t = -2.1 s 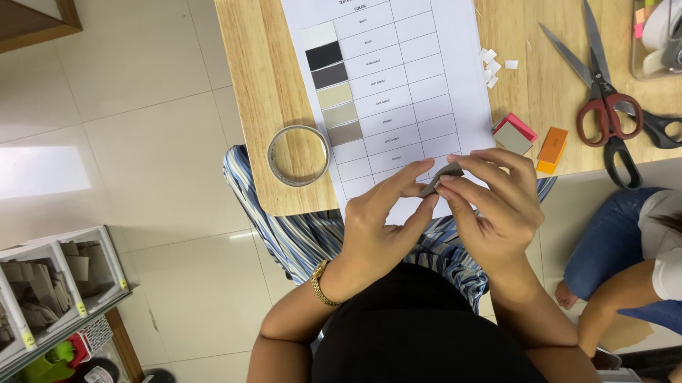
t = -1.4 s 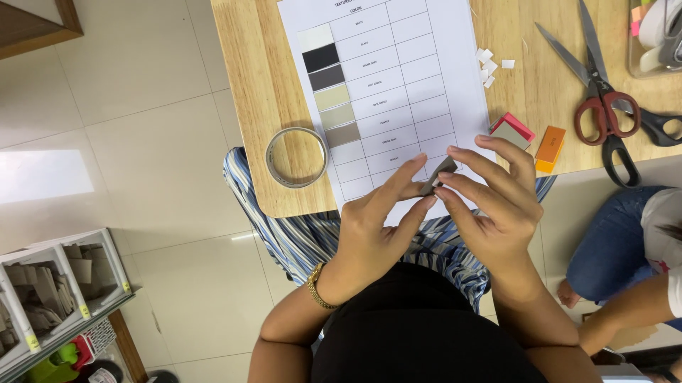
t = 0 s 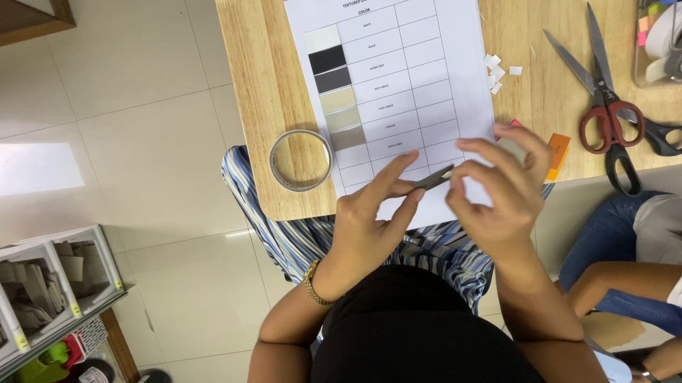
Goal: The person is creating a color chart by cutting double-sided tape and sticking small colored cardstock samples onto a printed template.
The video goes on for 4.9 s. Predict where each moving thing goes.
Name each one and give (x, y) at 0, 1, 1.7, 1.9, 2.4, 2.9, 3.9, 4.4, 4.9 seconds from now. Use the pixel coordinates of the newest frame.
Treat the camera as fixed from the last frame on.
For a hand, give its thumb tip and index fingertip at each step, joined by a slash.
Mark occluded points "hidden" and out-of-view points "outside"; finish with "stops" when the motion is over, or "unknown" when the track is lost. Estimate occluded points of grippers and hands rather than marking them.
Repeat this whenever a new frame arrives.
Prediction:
dark gray cardstock swatch: (433, 179) (395, 211) (349, 154) (346, 154) (344, 151) (345, 152) stops
left hand: (417, 195)/(417, 154) (400, 204)/(404, 189) (314, 154)/(297, 142) (332, 176)/(333, 171) (326, 168)/(331, 162) (331, 169)/(335, 162) (325, 168)/(333, 158) (335, 170)/(340, 163) (331, 176)/(341, 164)
right hand: (454, 166)/(452, 173) (391, 226)/(397, 215) (361, 160)/(350, 155) (355, 160)/(350, 158) (360, 158)/(350, 153) (360, 158)/(351, 154) (371, 162)/(350, 157) (379, 159)/(360, 146) (364, 177)/(358, 158)

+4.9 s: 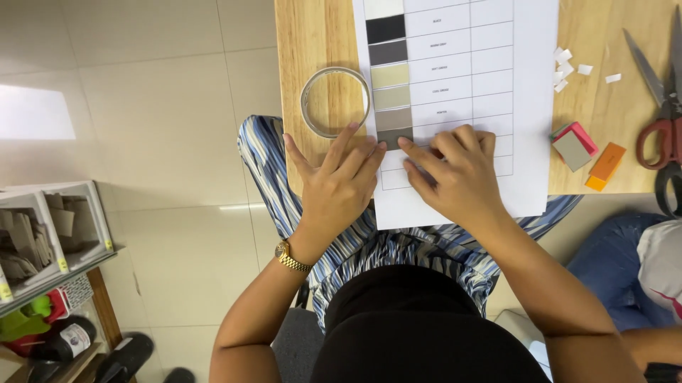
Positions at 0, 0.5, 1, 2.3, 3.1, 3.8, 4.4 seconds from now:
khaki cardstock swatch: (572, 150) (572, 150) (576, 146) hidden (603, 142) (636, 213) (595, 199)
crimson cardstock swatch: hidden hidden hidden hidden hidden (610, 221) (567, 222)
left hand: (372, 159)/(384, 148) (360, 157)/(359, 136) (537, 166)/(608, 114) (463, 107)/(480, 59) (543, 142)/(574, 118) (591, 251)/(616, 225) (553, 236)/(549, 239)
right hand: (404, 165)/(402, 143) (579, 162)/(591, 158) (576, 152)/(583, 149) (585, 140)/(583, 135) (586, 143)/(624, 120) (619, 241)/(649, 201) (601, 224)/(613, 190)

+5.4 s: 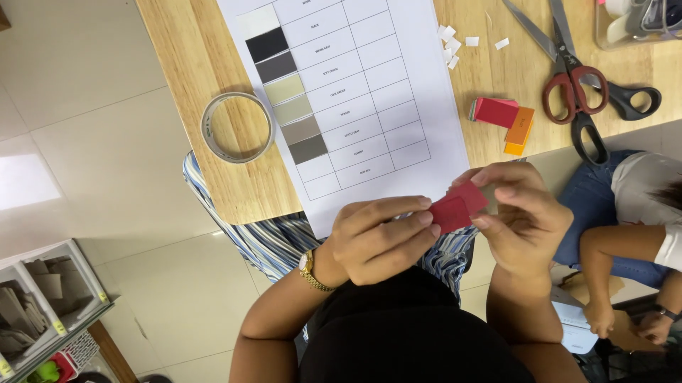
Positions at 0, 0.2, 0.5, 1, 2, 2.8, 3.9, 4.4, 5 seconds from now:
khaki cardstock swatch: (488, 195) (465, 194) (459, 207) (507, 174) (509, 182) (537, 163) (501, 88) (533, 166) (471, 216)
crimson cardstock swatch: (450, 215) (452, 225) (451, 249) (406, 241) (416, 247) (390, 235) (295, 228) (399, 185) (436, 165)
maroon cardstock swatch: (469, 195) (468, 202) (459, 224) (500, 186) (502, 215) (525, 202) (502, 119) (488, 120) (488, 120)
left hand: (434, 219)/(430, 229) (432, 228)/(429, 239) (429, 260)/(427, 259) (391, 250)/(386, 252) (390, 249)/(391, 255) (375, 233)/(373, 241) (285, 224)/(278, 238) (395, 193)/(395, 184) (435, 207)/(439, 173)
right hand: (477, 216)/(499, 192) (471, 214)/(480, 213) (471, 213)/(474, 223) (525, 171)/(521, 185) (519, 210)/(525, 216) (567, 186)/(550, 200) (562, 99)/(500, 96) (563, 180)/(611, 143) (495, 212)/(485, 181)

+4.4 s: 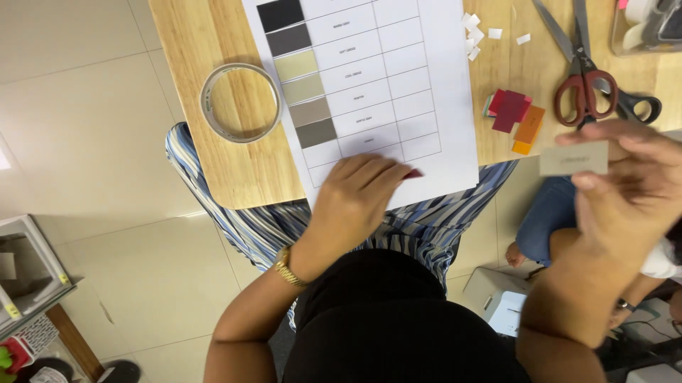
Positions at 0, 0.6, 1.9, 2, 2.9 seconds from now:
khaki cardstock swatch: (573, 160) (494, 205) (347, 181) (347, 175) (342, 173)
crimson cardstock swatch: (411, 173) (450, 154) stops
roll of double-sided tape: (241, 102) (241, 102) (253, 100) (250, 99) (366, 195)
red-handled scissors: (578, 66) (578, 66) (578, 66) (578, 66) (576, 160)
left hand: (413, 181)/(413, 172) (459, 196)/(466, 162) (289, 117)/(239, 51) (285, 116)/(252, 63) (387, 247)/(379, 157)
right hand: (577, 178)/(630, 144) (511, 205)/(502, 174) (354, 183)/(365, 183) (352, 176)/(371, 167) (570, 173)/(584, 133)

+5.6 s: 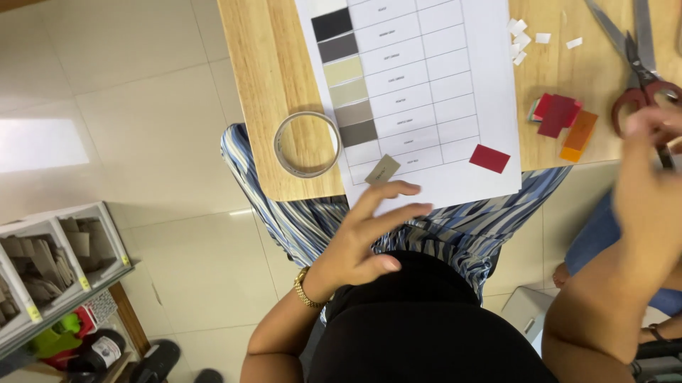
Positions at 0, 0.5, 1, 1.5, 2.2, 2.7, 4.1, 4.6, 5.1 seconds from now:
khaki cardstock swatch: (383, 171) (383, 171) (372, 173) (377, 173) (383, 174) (385, 171) (394, 206) (396, 223) (427, 222)
small white piece of tape: (429, 206) (418, 215) (404, 201) (390, 177) (385, 179) (384, 174) hidden (398, 224) (423, 225)
left hand: (396, 263)/(427, 208) (383, 280)/(417, 219) (384, 234)/(371, 188) (370, 209)/(370, 186) (369, 206)/(369, 186) (374, 212)/(374, 187) (379, 215)/(379, 195) (377, 213)/(380, 196) (416, 238)/(426, 225)

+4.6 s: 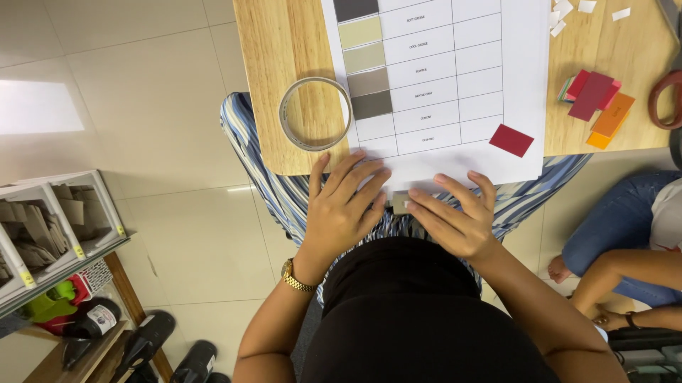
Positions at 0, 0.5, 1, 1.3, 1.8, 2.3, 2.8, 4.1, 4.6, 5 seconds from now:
khaki cardstock swatch: (405, 202) (442, 201) (433, 192) (429, 194) (429, 194) (434, 187) (409, 184) (390, 176) (382, 131) (377, 130)
small white piece of tape: (407, 203) (438, 204) hidden hidden hidden hidden hidden hidden hidden hidden
left hand: (387, 190)/(391, 172) (430, 217)/(441, 204) (428, 207)/(431, 198) (429, 205)/(428, 202) (432, 205)/(426, 208) (427, 201)/(422, 211) (391, 193)/(411, 200) (379, 196)/(390, 209) (317, 111)/(304, 109) (340, 137)/(344, 141)
right hand: (414, 204)/(406, 204) (446, 223)/(444, 206) (437, 198)/(441, 192) (439, 193)/(435, 192) (437, 189)/(431, 188) (441, 188)/(441, 191) (624, 29)/(611, 13) (388, 186)/(389, 175) (391, 126)/(381, 135) (383, 128)/(375, 137)

